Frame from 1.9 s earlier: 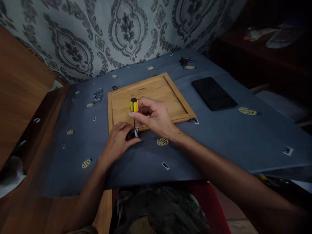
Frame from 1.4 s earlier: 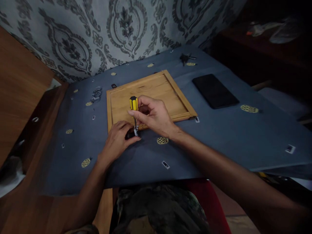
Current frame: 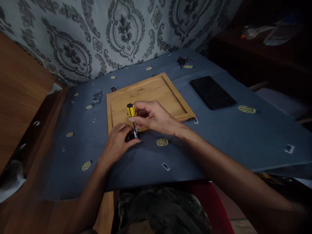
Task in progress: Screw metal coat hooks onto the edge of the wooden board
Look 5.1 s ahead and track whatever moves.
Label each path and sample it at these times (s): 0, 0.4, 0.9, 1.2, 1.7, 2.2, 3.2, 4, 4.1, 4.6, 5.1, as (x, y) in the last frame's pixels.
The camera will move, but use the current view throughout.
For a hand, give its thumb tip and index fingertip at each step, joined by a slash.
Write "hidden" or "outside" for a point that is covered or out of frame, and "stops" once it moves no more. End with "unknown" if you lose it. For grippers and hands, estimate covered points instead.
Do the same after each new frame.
yellow and black screwdriver: (132, 115) (136, 109) (135, 113) (134, 113) (133, 115) (137, 110) (133, 115) (134, 116) (134, 116) (133, 119) (135, 114)
right hand: (128, 120)/(135, 119) (125, 113)/(142, 114) (126, 116)/(138, 117) (126, 117)/(139, 117) (127, 119)/(133, 120) (125, 113)/(142, 115) (124, 117)/(139, 119) (123, 119)/(136, 116) (124, 120)/(133, 117) (123, 118)/(139, 120) (123, 115)/(140, 119)

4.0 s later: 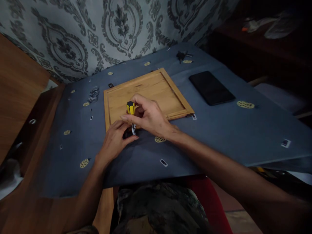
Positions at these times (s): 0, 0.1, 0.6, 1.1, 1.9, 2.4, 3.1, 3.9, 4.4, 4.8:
yellow and black screwdriver: (131, 112) (131, 112) (130, 115) (132, 110) (131, 111) (130, 114) (132, 110) (132, 113) (136, 105) (134, 109)
right hand: (120, 115)/(133, 113) (121, 116)/(130, 113) (119, 114)/(136, 116) (119, 111)/(137, 115) (120, 112)/(136, 114) (120, 113)/(137, 116) (120, 110)/(139, 114) (119, 114)/(136, 118) (122, 105)/(143, 111) (120, 109)/(141, 113)

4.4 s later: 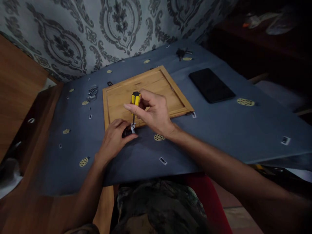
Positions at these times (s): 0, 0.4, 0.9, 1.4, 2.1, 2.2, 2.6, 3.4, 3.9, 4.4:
yellow and black screwdriver: (135, 103) (133, 107) (130, 108) (129, 113) (131, 107) (131, 108) (129, 109) (129, 116) (132, 107) (131, 109)
right hand: (120, 103)/(142, 109) (119, 107)/(140, 112) (118, 110)/(135, 112) (118, 112)/(136, 114) (119, 108)/(138, 112) (119, 108)/(137, 112) (119, 112)/(131, 110) (119, 117)/(133, 119) (120, 108)/(137, 112) (119, 110)/(135, 114)

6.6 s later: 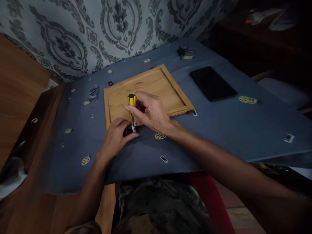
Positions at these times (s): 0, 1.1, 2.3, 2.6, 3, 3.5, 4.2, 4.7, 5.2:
yellow and black screwdriver: (132, 105) (141, 96) (131, 108) (132, 107) (131, 107) (131, 108) (140, 96) (138, 93) (141, 103)
right hand: (123, 106)/(138, 110) (125, 97)/(146, 107) (121, 108)/(138, 112) (123, 105)/(139, 111) (122, 106)/(138, 111) (122, 107)/(137, 111) (125, 95)/(140, 104) (128, 96)/(134, 94) (133, 104)/(142, 110)

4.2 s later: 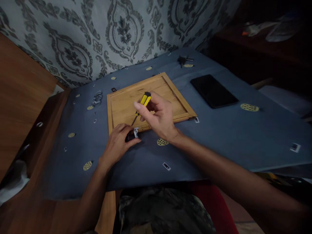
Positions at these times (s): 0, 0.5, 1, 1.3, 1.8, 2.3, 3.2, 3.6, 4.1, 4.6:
yellow and black screwdriver: (143, 104) (140, 101) (144, 111) (143, 111) (140, 114) (136, 115) (128, 117) stops
right hand: (129, 104)/(143, 111) (131, 104)/(136, 102) (136, 111)/(145, 117) (134, 112)/(144, 118) (131, 116)/(144, 120) (131, 118)/(138, 121) (122, 120)/(133, 122) (118, 121)/(136, 122) (121, 120)/(133, 123) (120, 121)/(132, 124)

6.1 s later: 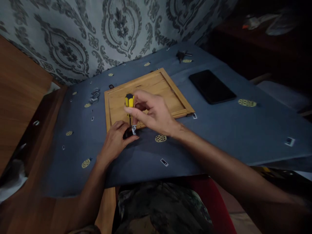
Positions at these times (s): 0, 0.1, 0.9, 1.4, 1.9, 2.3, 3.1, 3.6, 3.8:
yellow and black screwdriver: (130, 106) (133, 101) (131, 110) (131, 110) (128, 114) (129, 113) (126, 116) stops
right hand: (122, 110)/(134, 112) (123, 106)/(136, 109) (126, 112)/(135, 115) (125, 112)/(135, 114) (121, 117)/(132, 116) (123, 116)/(134, 116) (118, 116)/(112, 117) (118, 116)/(117, 114) (118, 116)/(120, 114)

